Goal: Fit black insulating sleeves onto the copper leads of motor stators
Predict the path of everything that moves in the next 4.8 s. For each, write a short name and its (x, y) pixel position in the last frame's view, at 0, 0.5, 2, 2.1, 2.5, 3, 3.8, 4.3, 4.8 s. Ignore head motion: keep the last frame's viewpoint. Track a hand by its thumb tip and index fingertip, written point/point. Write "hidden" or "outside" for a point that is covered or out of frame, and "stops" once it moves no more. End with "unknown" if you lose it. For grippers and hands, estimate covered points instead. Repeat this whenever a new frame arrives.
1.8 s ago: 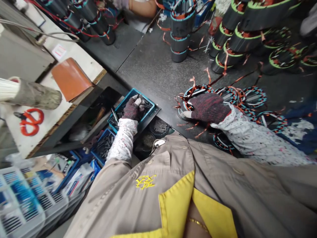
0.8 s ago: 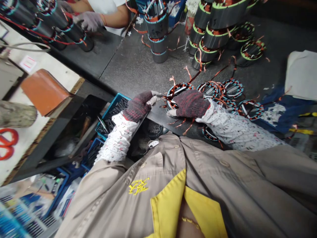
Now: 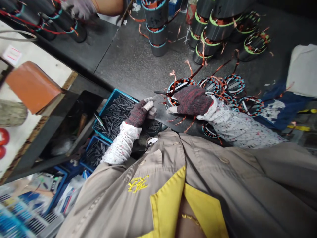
left hand: (157, 101)/(154, 101) (163, 106)/(161, 104) (162, 104)/(158, 100) unknown

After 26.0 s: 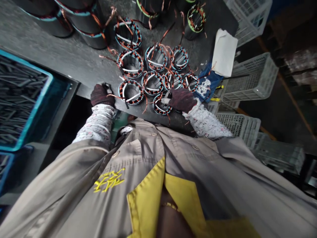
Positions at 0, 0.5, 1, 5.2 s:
left hand: (108, 93)/(103, 90) (109, 90)/(104, 89) (110, 90)/(106, 90) (114, 96)/(110, 93)
right hand: (161, 99)/(167, 98) (162, 105)/(165, 102) (156, 77)/(161, 77) (181, 56)/(183, 55)

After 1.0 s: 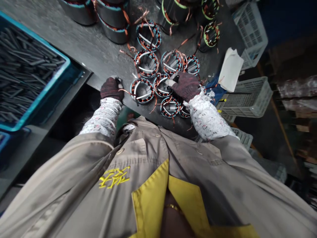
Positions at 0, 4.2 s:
left hand: (119, 85)/(114, 84) (122, 91)/(118, 88)
right hand: (168, 81)/(171, 81) (193, 66)/(195, 65)

